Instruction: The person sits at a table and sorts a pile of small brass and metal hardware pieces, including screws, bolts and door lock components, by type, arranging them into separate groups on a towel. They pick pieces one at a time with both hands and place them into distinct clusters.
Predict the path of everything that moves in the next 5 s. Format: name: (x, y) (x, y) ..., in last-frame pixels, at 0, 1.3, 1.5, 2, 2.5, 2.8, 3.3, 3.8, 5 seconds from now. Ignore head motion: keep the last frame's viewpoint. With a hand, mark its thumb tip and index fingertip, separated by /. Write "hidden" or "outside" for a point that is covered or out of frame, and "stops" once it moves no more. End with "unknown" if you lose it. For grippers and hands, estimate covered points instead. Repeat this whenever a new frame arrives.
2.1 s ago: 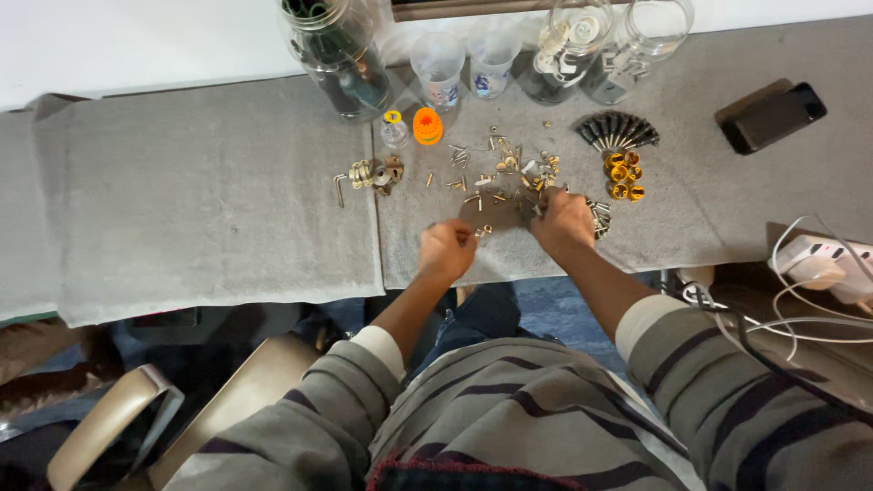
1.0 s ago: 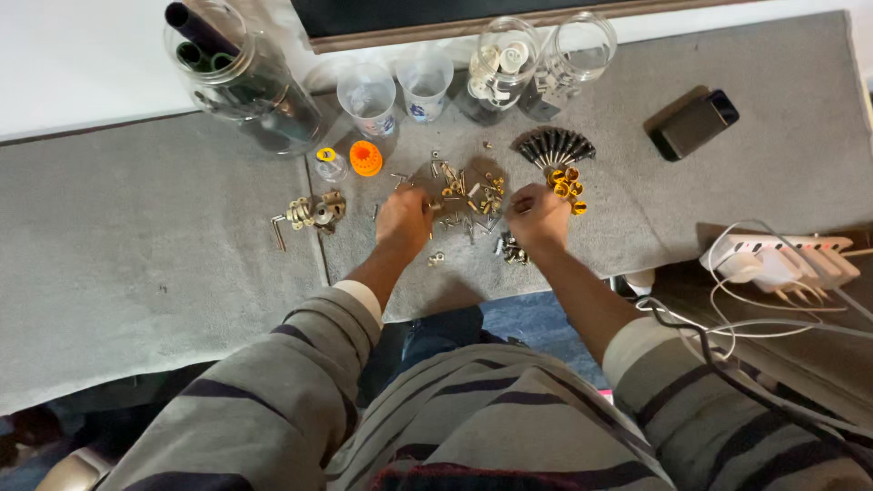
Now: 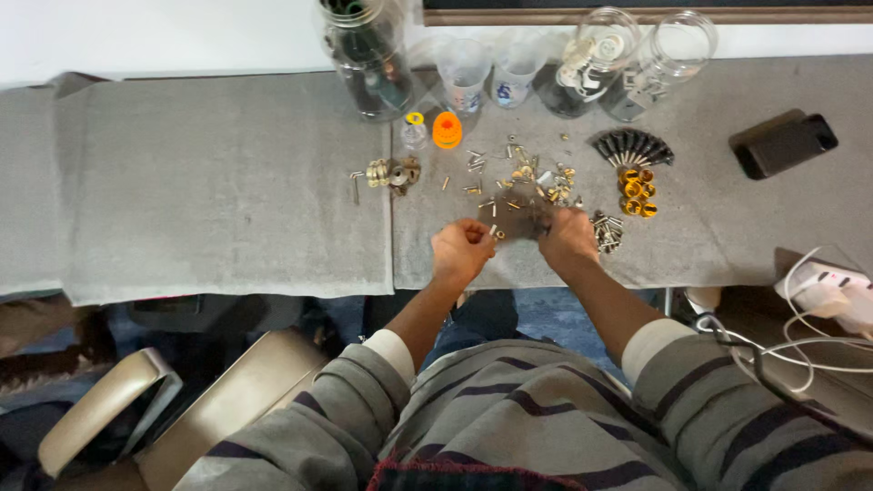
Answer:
left hand: (489, 236)/(486, 234) (503, 205)/(500, 207) (509, 209)/(507, 211) (482, 183)/(479, 184) (471, 194)/(464, 192) (478, 207)/(473, 199) (449, 211)/(447, 206) (482, 207)/(471, 204) (482, 200)/(470, 192)
right hand: (544, 233)/(543, 217) (537, 198)/(539, 201) (523, 198)/(520, 201) (493, 181)/(490, 172) (555, 185)/(557, 179) (552, 191)/(560, 181) (500, 185)/(509, 178) (532, 229)/(533, 221) (543, 234)/(542, 226)

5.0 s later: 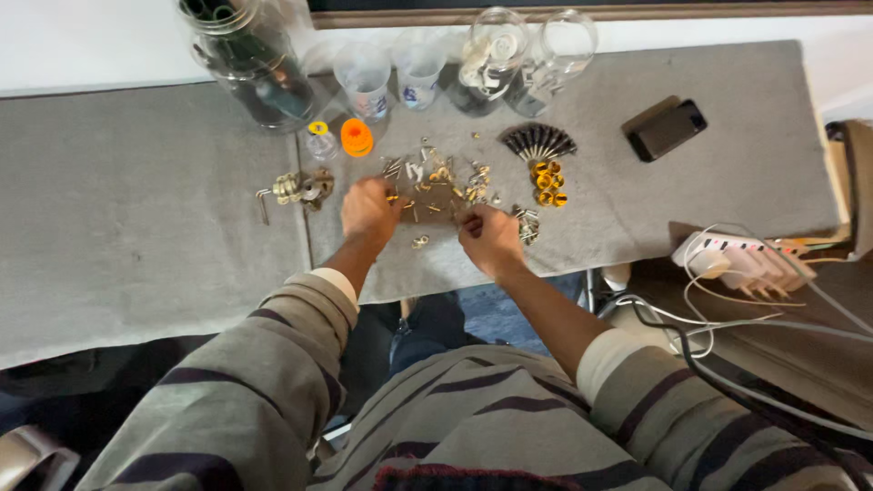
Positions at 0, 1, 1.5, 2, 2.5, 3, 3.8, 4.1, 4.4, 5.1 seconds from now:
small brass screw: (393, 199) (429, 278) (413, 275) (376, 255) hidden hidden hidden hidden hidden hidden
left hand: (405, 201)/(391, 194) (427, 286)/(426, 278) (407, 274)/(403, 268) (375, 259)/(369, 257) (428, 249)/(422, 249) (418, 231)/(401, 230) (376, 224)/(374, 218) (337, 231)/(340, 236) (349, 243)/(353, 238) (398, 258)/(399, 262)
right hand: (468, 228)/(467, 220) (437, 282)/(434, 273) (424, 270)/(424, 259) (442, 242)/(438, 238) (459, 237)/(471, 226) (465, 231)/(467, 233) (440, 238)/(439, 235) (431, 237)/(430, 237) (417, 246)/(416, 244) (435, 263)/(434, 262)

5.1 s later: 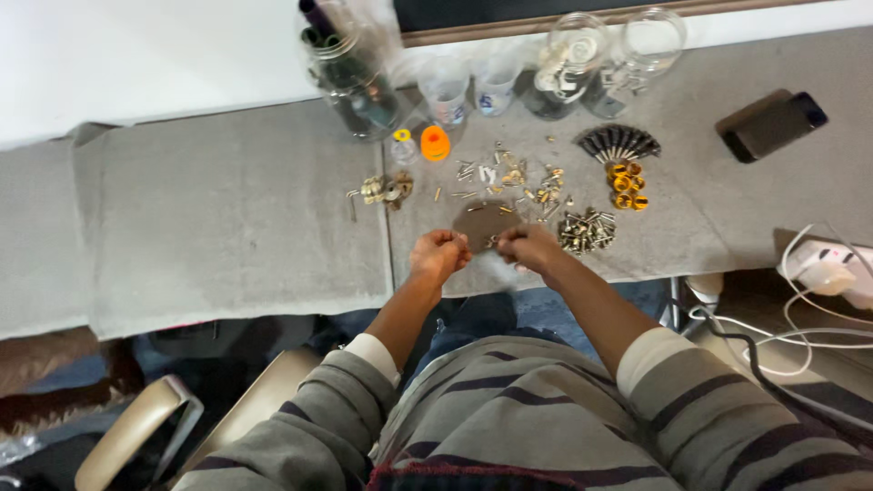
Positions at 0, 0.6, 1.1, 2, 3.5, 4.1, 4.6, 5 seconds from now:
small brass screw: hidden (496, 225) (491, 240) (462, 229) hidden hidden hidden hidden
left hand: (464, 238)/(464, 243) (497, 233)/(498, 226) (492, 246)/(492, 240) (464, 228)/(459, 225) (431, 178)/(428, 175) (451, 169)/(448, 168) (499, 209)/(490, 215) (508, 244)/(503, 243)
right hand: (500, 247)/(499, 246) (554, 224)/(555, 219) (494, 236)/(494, 234) (522, 221)/(523, 221) (489, 184)/(490, 183) (513, 207)/(512, 204) (498, 198)/(494, 218) (515, 243)/(515, 256)

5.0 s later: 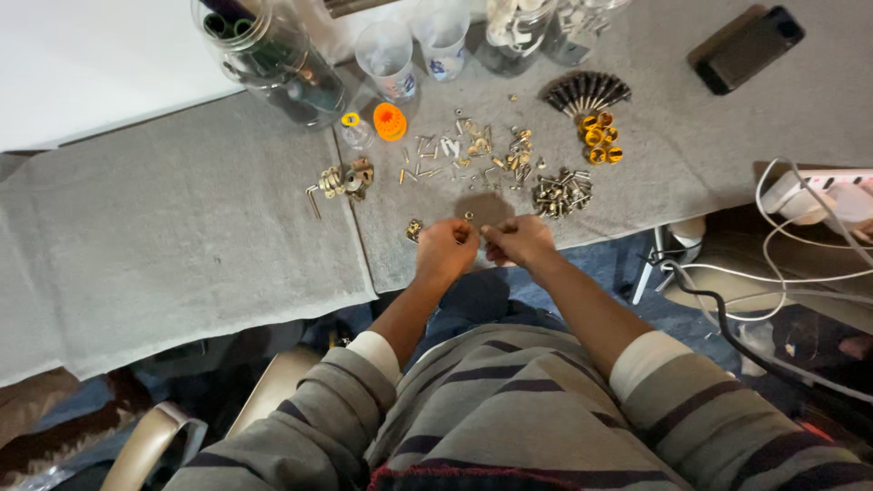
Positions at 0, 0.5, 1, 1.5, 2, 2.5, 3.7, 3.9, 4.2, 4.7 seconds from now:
silver metal lock plate: (359, 177) (359, 177) (359, 177) (359, 177) (359, 177) (359, 177) (359, 177) (359, 177) (331, 192) (342, 189)
small metal nut: hidden (519, 186) (473, 244) (463, 259) hidden hidden hidden hidden hidden hidden
left hand: (476, 233)/(472, 232) (471, 237)/(465, 234) (468, 250)/(462, 249) (464, 258)/(458, 259) (481, 244)/(477, 243) (462, 228)/(456, 228) (408, 199)/(404, 198) (352, 208)/(344, 207) (350, 207)/(343, 203) (346, 197)/(340, 197)
right hand: (484, 230)/(488, 243) (517, 187)/(526, 184) (475, 248)/(496, 242) (485, 234)/(493, 231) (509, 208)/(519, 203) (488, 196)/(493, 191) (419, 214)/(419, 186) (411, 216)/(409, 191) (433, 211)/(429, 196) (428, 215)/(426, 202)

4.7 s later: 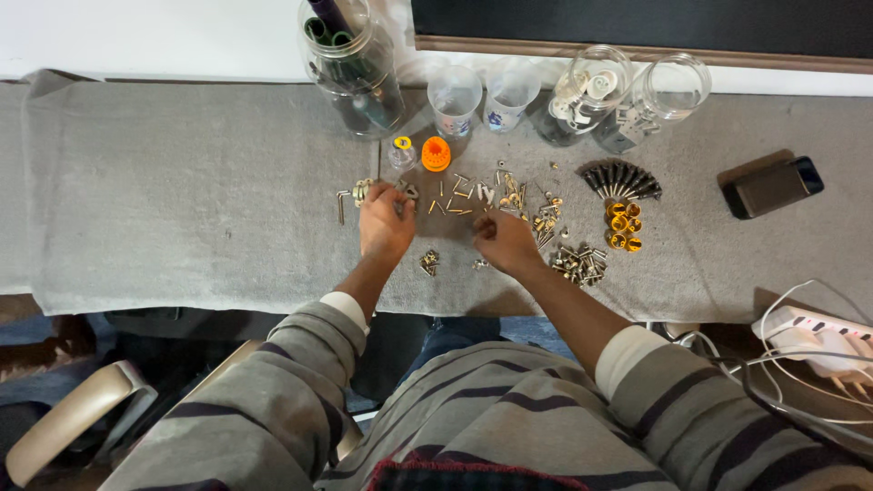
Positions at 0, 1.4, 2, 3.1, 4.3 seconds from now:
silver metal lock plate: (406, 192) (435, 219) stops
left hand: (410, 202)/(404, 200) (464, 231)/(458, 221) (465, 255)/(472, 238) (471, 277)/(470, 241) (460, 252)/(457, 245)
right hand: (478, 242)/(478, 228) (523, 235)/(526, 232) (526, 203)/(527, 192) (500, 234)/(510, 233) (535, 243)/(535, 236)

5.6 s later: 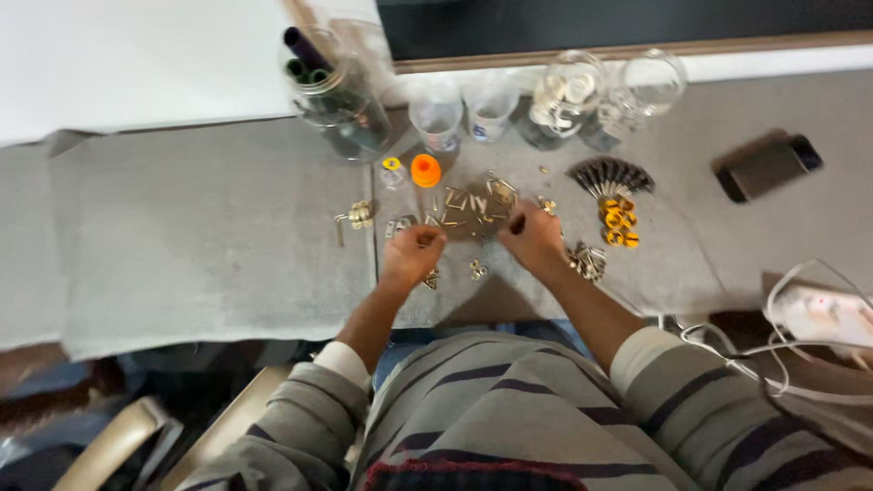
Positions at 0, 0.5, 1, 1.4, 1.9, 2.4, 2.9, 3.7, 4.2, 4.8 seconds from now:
left hand: (443, 239)/(439, 237) (439, 237)/(436, 235) (459, 232)/(456, 228) (496, 196)/(490, 193) (490, 203)/(485, 200) (428, 235)/(425, 237) (466, 237)/(458, 238) (469, 236)/(462, 233) (505, 209)/(500, 203) (490, 199)/(483, 201)
right hand: (503, 232)/(513, 224) (487, 256)/(488, 247) (547, 231)/(568, 225) (564, 239)/(565, 232) (539, 232)/(544, 225) (481, 235)/(485, 224) (520, 234)/(519, 224) (543, 211)/(543, 203) (581, 220)/(588, 217) (539, 210)/(551, 210)

